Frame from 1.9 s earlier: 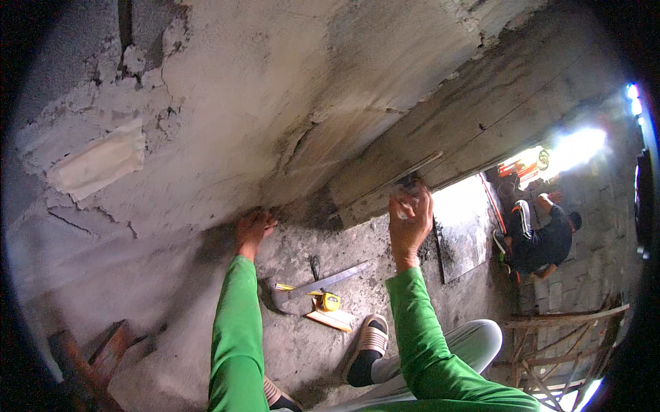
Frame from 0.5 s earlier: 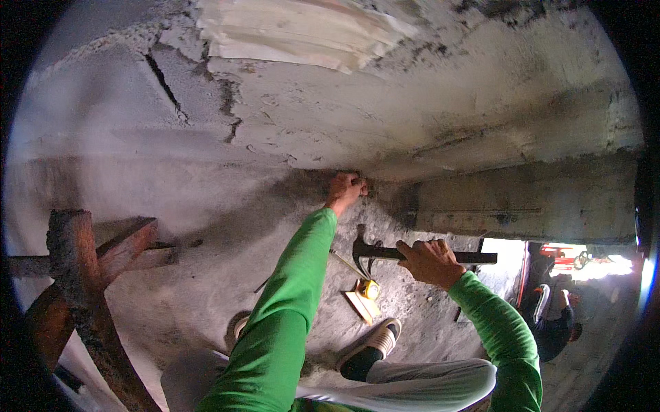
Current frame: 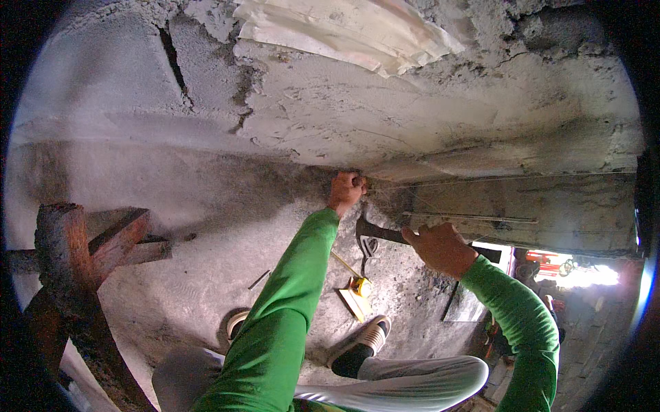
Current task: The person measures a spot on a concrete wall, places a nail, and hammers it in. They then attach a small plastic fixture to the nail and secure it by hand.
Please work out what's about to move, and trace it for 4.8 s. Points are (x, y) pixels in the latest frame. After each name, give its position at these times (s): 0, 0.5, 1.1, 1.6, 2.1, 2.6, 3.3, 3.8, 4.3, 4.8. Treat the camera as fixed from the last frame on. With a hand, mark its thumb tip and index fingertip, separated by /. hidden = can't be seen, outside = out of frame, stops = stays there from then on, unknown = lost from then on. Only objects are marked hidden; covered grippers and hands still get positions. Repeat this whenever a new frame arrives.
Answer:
claw hammer: (412, 238) (411, 238) (409, 231) (406, 255) (411, 228) (412, 233) (413, 218) (411, 239) (407, 247) (414, 220)
right hand: (413, 250)/(409, 230) (413, 254)/(406, 230) (415, 245)/(406, 229) (411, 259)/(400, 243) (417, 245)/(407, 227) (414, 249)/(407, 233) (416, 242)/(407, 222) (416, 249)/(408, 233) (416, 250)/(411, 235) (419, 236)/(414, 220)

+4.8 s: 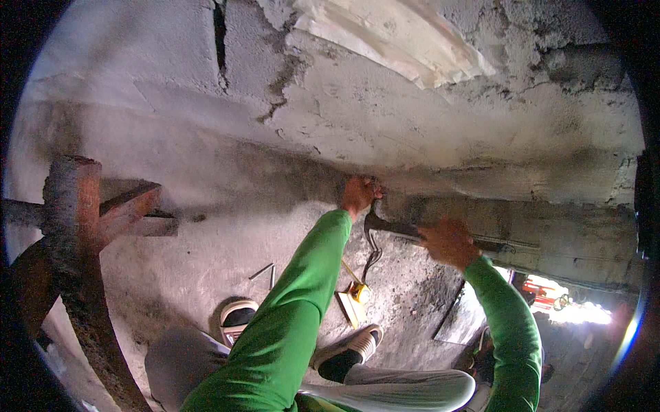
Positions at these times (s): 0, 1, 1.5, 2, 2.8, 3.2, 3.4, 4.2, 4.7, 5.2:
claw hammer: (421, 233) (416, 256) (424, 239) (419, 263) (407, 289) (401, 302) (398, 302) (484, 351) stops
left hand: (376, 184)/(379, 189) (375, 182)/(379, 185) (375, 183)/(377, 189) (377, 182)/(374, 190) (373, 181)/(378, 183) (369, 182)/(374, 183) (362, 189)/(365, 186) (428, 239)/(432, 242) (456, 257)/(461, 244) (496, 242)/(490, 244)
right hand: (424, 249)/(421, 232) (416, 260)/(418, 246) (420, 250)/(427, 237) (416, 272)/(421, 257) (407, 294)/(409, 284) (395, 315)/(402, 315) (389, 315)/(393, 315) (505, 263)/(506, 253) (525, 293)/(521, 283) (537, 321)/(529, 313)

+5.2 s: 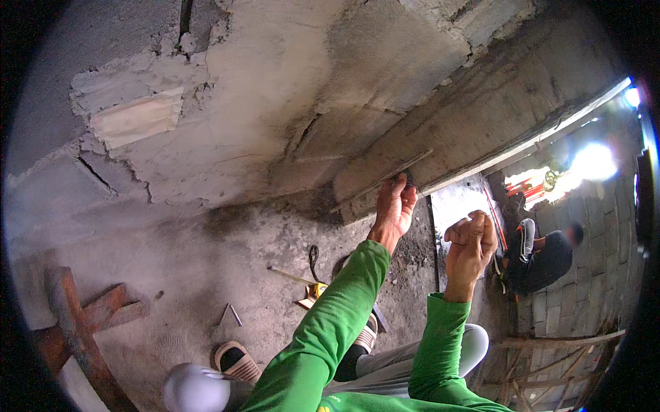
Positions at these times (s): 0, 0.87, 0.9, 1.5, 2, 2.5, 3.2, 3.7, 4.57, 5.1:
blue plumb bob on a string: (406, 179) (345, 247) (343, 247) (309, 222) (301, 215) (294, 212) (286, 210) (280, 214) stops
left hand: (402, 176)/(401, 181) (319, 242)/(325, 244) (315, 243)/(321, 246) (252, 274)/(249, 275) (270, 233)/(263, 214) (279, 230)/(279, 208) (280, 229)/(277, 206) (273, 229)/(270, 206) stops
right hand: (486, 217)/(471, 214) (404, 207)/(394, 208) (401, 206)/(392, 206) (359, 189)/(353, 193) (320, 195)/(320, 195) (311, 195)/(311, 193) (302, 200)/(302, 193) (300, 210)/(294, 197) (283, 224)/(280, 206) (308, 251)/(310, 245)

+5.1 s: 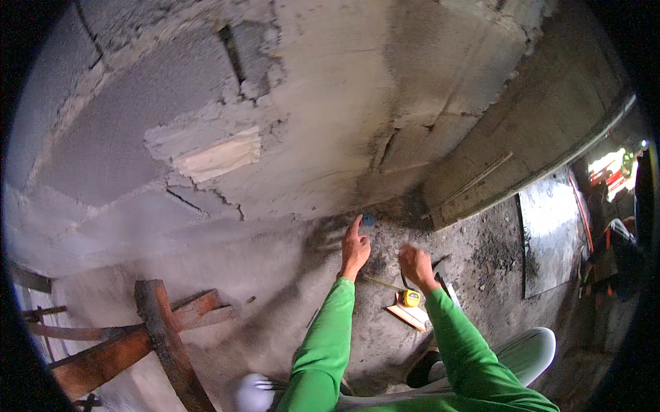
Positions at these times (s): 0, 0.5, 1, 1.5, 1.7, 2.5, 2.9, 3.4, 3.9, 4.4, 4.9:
yellow tape measure: (409, 298) (403, 297) (419, 292) (417, 263) (400, 273) (388, 252) (390, 252) (391, 254) (388, 254) (394, 275) (368, 314)
left hand: (362, 237)/(358, 215) (358, 241)/(352, 224) (350, 246)/(351, 241) (355, 247)/(357, 243) (353, 241)/(355, 231) (351, 240)/(353, 230) (350, 239)/(353, 230) (350, 239)/(353, 230) (350, 239)/(352, 230) (353, 239)/(350, 227) (380, 221)/(365, 208)
right hand: (399, 258)/(401, 252) (399, 302)/(405, 290) (423, 285)/(420, 287) (417, 249)/(416, 256) (399, 261)/(401, 268) (389, 238)/(389, 245) (389, 238)/(390, 245) (389, 240)/(392, 247) (389, 241)/(389, 250) (391, 267)/(394, 274) (362, 322)/(366, 307)

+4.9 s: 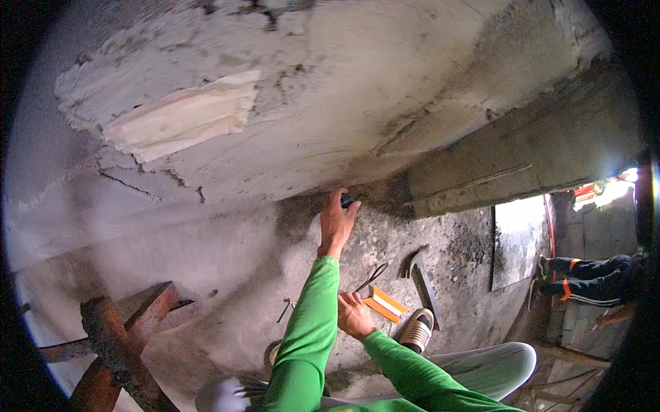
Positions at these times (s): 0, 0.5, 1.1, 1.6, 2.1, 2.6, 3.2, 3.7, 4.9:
claw hammer: (424, 286) (419, 278) (430, 269) (418, 228) (425, 206) (413, 194) (436, 240) (383, 327) (323, 235)
blue plumb bob on a string: (346, 201) (323, 208) hidden hidden hidden hidden hidden hidden (383, 171)
left hand: (360, 205)/(344, 189) (334, 200)/(325, 208) (356, 188)/(352, 178) (416, 163)/(407, 171) (413, 161)/(403, 172) (410, 159)/(404, 168) (412, 157)/(405, 164) (391, 165)/(375, 183) (401, 112)/(363, 162)
right hand: (335, 314)/(339, 298) (419, 285)/(423, 276) (439, 272)/(435, 260) (420, 239)/(417, 222) (416, 226)/(414, 209) (409, 221)/(409, 205) (426, 254)/(425, 239) (374, 320)/(369, 328) (304, 222)/(306, 230)

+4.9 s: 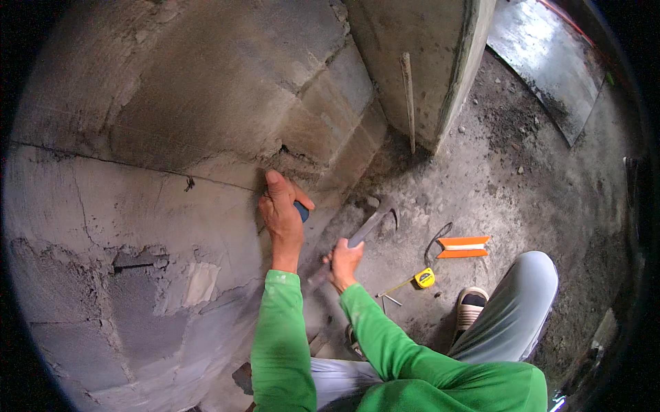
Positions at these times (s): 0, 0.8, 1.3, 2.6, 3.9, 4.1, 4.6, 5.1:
claw hammer: (354, 241) (354, 251) (374, 260) (464, 212) (465, 222) stops
blue plumb bob on a string: (300, 211) (309, 197) (311, 197) hidden hidden hidden (400, 207) (363, 216)
left hand: (268, 173)/(297, 206) (283, 156)/(313, 189) (284, 154)/(313, 186) (298, 173)/(324, 169) (421, 196)/(419, 195) (426, 195)/(425, 195) (421, 218)/(405, 193) (366, 193)/(374, 187)
right hand: (341, 238)/(348, 242) (349, 246)/(355, 248) (358, 247)/(366, 249) (474, 227)/(477, 218) (333, 218)/(332, 212) (342, 185)/(345, 181) (346, 176)/(346, 174) (345, 177)/(348, 172)

